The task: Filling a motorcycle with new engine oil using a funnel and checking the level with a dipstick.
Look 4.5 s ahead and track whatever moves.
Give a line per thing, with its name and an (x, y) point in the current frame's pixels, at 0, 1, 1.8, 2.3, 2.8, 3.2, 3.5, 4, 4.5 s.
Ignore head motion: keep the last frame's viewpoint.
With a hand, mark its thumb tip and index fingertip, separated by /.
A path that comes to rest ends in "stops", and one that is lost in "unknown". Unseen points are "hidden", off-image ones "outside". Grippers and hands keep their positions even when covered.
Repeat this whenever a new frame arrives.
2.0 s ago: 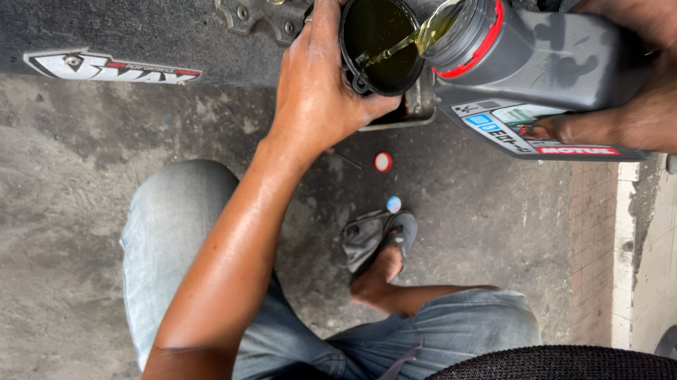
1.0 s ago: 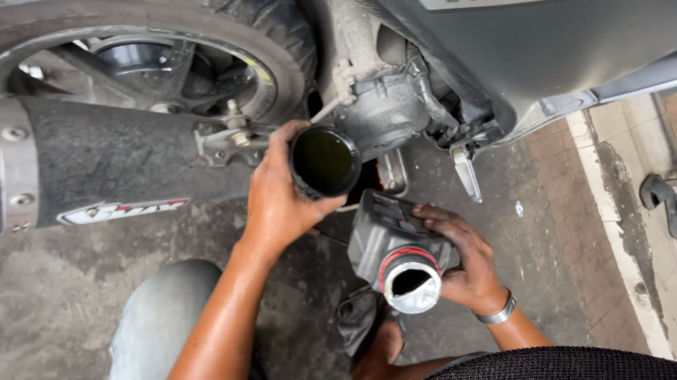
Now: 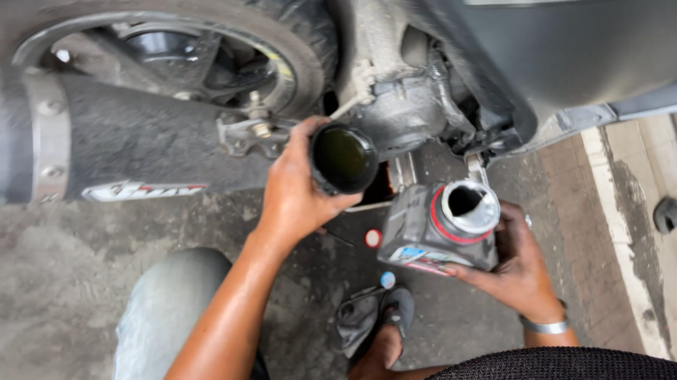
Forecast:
grey Motul oil bottle: (442, 227) (456, 198) (458, 195) (455, 195) (423, 187) (388, 238) (314, 248) (277, 245) (265, 240)
left hand: (355, 193)/(325, 122) (358, 196)/(319, 123) (358, 195)/(321, 123) (359, 195)/(321, 123) (358, 192)/(321, 119) (358, 197)/(329, 125) (364, 193)/(329, 126) (368, 191)/(331, 128) (371, 186)/(339, 124)
right hand: (451, 270)/(482, 207) (471, 224)/(455, 142) (468, 218)/(452, 134) (463, 218)/(450, 134) (437, 219)/(452, 161) (401, 268)/(408, 219) (308, 265)/(323, 220) (275, 270)/(302, 231) (359, 259)/(360, 259)

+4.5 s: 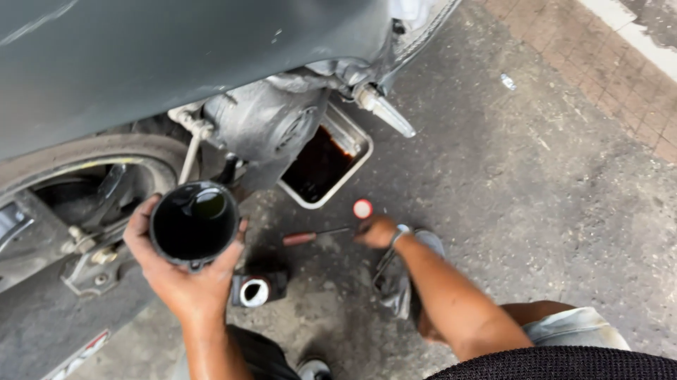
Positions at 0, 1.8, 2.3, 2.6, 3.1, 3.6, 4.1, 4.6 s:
black plastic funnel: (195, 224) (206, 230) (189, 238) (177, 245) (191, 238) (189, 235) (193, 221) (204, 223)
oil dipstick with grey cap: hidden outside (412, 83) (413, 147) (415, 272) (367, 253) (351, 232) (349, 234)
left hand: (239, 226)/(152, 203) (255, 236)/(159, 210) (238, 259)/(139, 206) (227, 271)/(132, 213) (231, 261)/(150, 213) (231, 256)/(146, 215) (236, 246)/(151, 212) (242, 248)/(159, 211)
right hand: (354, 239)/(358, 237) outside (496, 158)/(489, 148) unknown

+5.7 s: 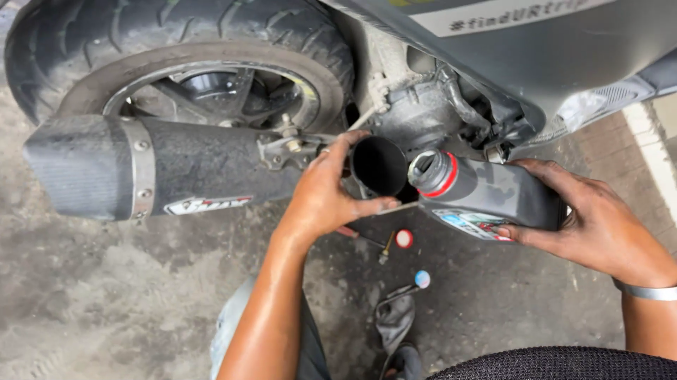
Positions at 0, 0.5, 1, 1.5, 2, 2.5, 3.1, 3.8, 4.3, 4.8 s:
grey Motul oil bottle: (492, 195) (482, 183) (484, 180) (482, 180) (482, 179) (448, 196) (352, 276) (358, 285) stops
right hand: (507, 240)/(513, 168) (503, 217)/(494, 143) (508, 213)/(504, 139) (509, 210)/(503, 137) (510, 211)/(506, 137) (453, 232)/(480, 182) (349, 297)/(367, 272) (404, 310)/(406, 278) (419, 317)/(415, 288) (428, 319)/(425, 291)

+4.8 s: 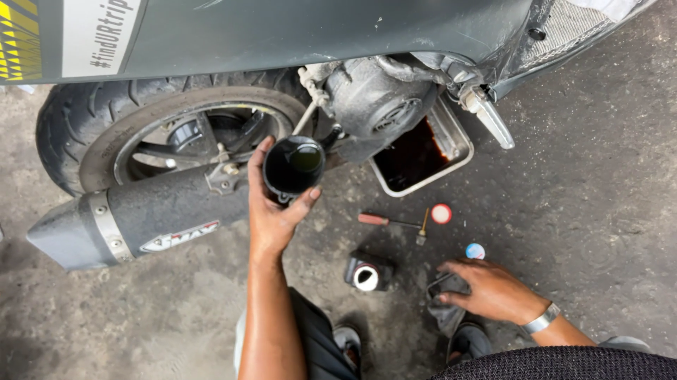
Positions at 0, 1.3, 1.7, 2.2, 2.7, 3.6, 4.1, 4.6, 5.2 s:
black plastic funnel: (293, 166) (298, 167) (299, 167) (300, 167) (297, 167) (297, 165) (296, 163) (296, 162) (302, 195)
left hand: (317, 189)/(271, 143) (323, 191)/(278, 141) (325, 190)/(279, 140) (323, 190)/(279, 141) (322, 189)/(278, 140) (322, 188)/(279, 138) (322, 187)/(278, 137) (322, 186)/(278, 136) (325, 224)/(285, 165)

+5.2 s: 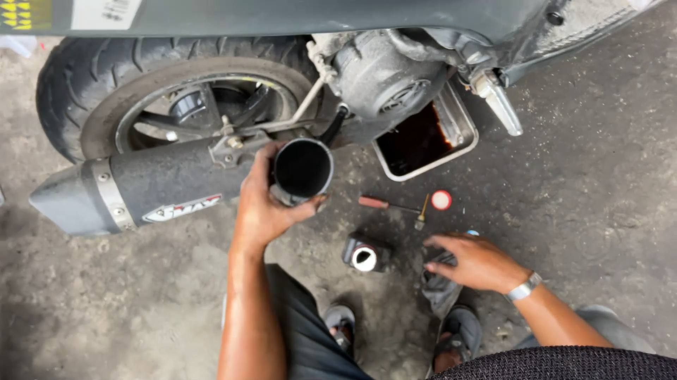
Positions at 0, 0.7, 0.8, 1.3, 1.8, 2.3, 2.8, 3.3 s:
black plastic funnel: (303, 169) (287, 152) (288, 155) (275, 218) (334, 246) (326, 245) stops
grey Motul oil bottle: (366, 253) (369, 210) (368, 190) (352, 185) (350, 240) stops
oil dipstick with grey cap: (422, 215) (422, 215) (422, 215) (422, 215) (422, 215) (417, 211) (365, 212) (342, 154)
left hand: (325, 200)/(286, 139) (312, 183)/(276, 131) (312, 185)/(275, 132) (295, 257)/(267, 187) (336, 249)/(302, 209) (420, 270)/(418, 247) (377, 227)/(367, 205) (326, 160)/(323, 156)
right hand: (429, 269)/(430, 244) (364, 234)/(383, 207) (365, 216)/(386, 191) (353, 209)/(369, 177) (344, 265)/(356, 231) (414, 232)/(419, 215) (377, 213)/(376, 196) (380, 206)/(381, 192)

